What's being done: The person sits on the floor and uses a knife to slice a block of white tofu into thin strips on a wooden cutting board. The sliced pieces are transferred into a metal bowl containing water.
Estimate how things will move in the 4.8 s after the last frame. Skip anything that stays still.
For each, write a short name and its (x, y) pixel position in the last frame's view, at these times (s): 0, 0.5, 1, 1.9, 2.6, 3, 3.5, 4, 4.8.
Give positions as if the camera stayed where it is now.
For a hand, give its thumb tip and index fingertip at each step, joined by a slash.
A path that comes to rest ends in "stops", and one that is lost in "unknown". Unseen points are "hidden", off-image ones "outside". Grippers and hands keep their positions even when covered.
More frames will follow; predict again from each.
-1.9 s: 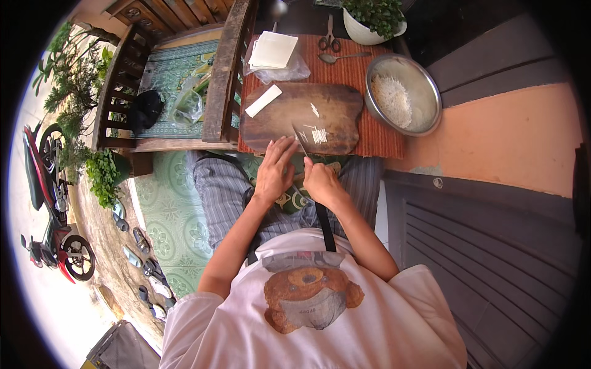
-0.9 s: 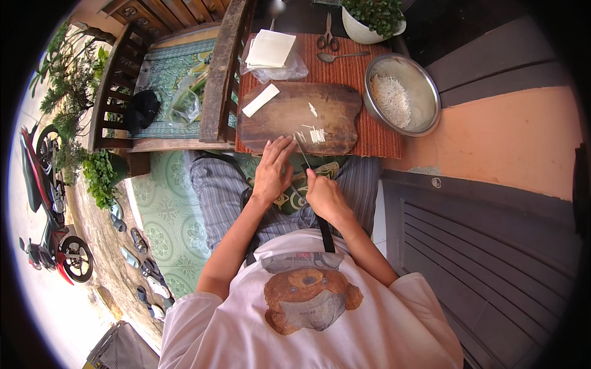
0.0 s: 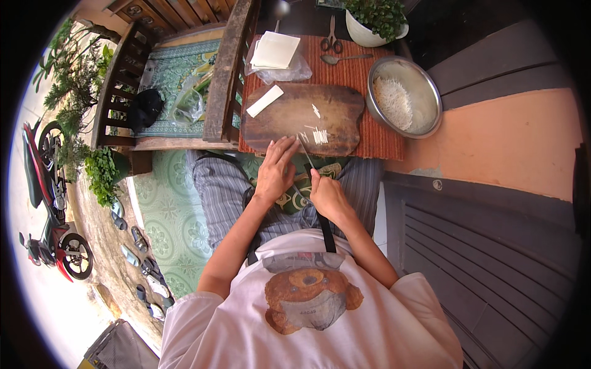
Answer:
right hand: (313, 168)/(315, 190) (312, 169)/(316, 191) (311, 167)/(316, 189) (313, 165)/(316, 188) (315, 167)/(320, 189) (309, 162)/(317, 185) (315, 165)/(319, 188) (316, 166)/(322, 189) (317, 158)/(322, 180)

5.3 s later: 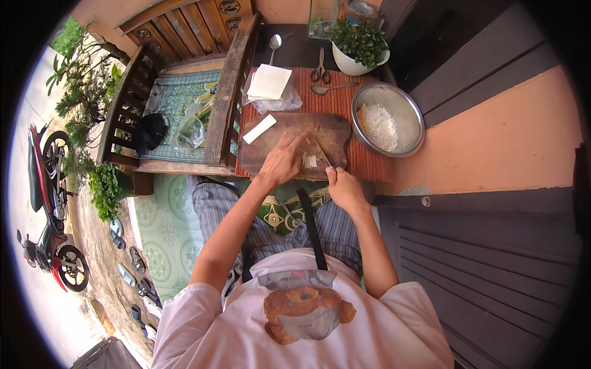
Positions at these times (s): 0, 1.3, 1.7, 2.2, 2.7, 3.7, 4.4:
small knife with pink handle: (326, 159) (345, 151) (382, 142) (336, 166) (327, 171) (369, 144) (336, 163)
pile of thin tofu shreds: (310, 161) (310, 161) (310, 161) (310, 161) (311, 158) (363, 123) (378, 125)
small clump of tofu shreds: (308, 138) (339, 132) (370, 118) hidden hidden hidden hidden
left hand: (297, 155)/(307, 134) (332, 140)/(340, 127) (347, 130)/(366, 115) (306, 186)/(297, 158) (307, 177)/(302, 152) (359, 143)/(359, 115) (306, 185)/(299, 159)
right hand: (329, 167)/(334, 177) (349, 160)/(347, 180) (388, 156)/(388, 168) (341, 181)/(345, 189) (336, 184)/(340, 191) (373, 160)/(369, 166) (343, 176)/(348, 178)

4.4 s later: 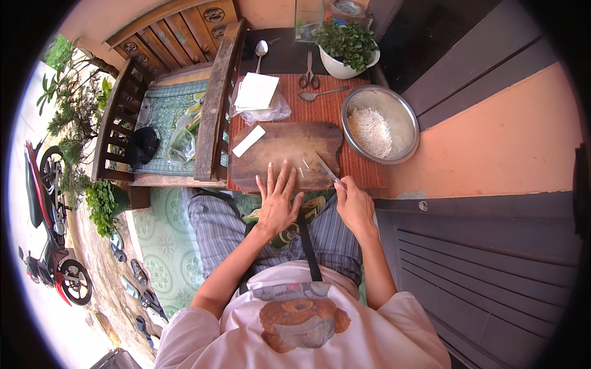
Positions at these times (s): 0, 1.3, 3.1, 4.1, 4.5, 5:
small knife with pink handle: (330, 172) (353, 165) (385, 166) (371, 162) (337, 172) (316, 181)
flat white tofu strip: (248, 140) (248, 140) (248, 140) (250, 139) (281, 164) (290, 167)
left hand: (299, 195)/(292, 169) (315, 178)/(312, 149) (306, 152)/(307, 132) (250, 146)/(245, 139) (280, 167)/(278, 155) (284, 179)/(295, 165)
right hand: (337, 184)/(342, 186) (365, 179)/(365, 184) (388, 180)/(392, 187) (372, 177)/(377, 186) (343, 188)/(347, 190) (324, 199)/(328, 186)

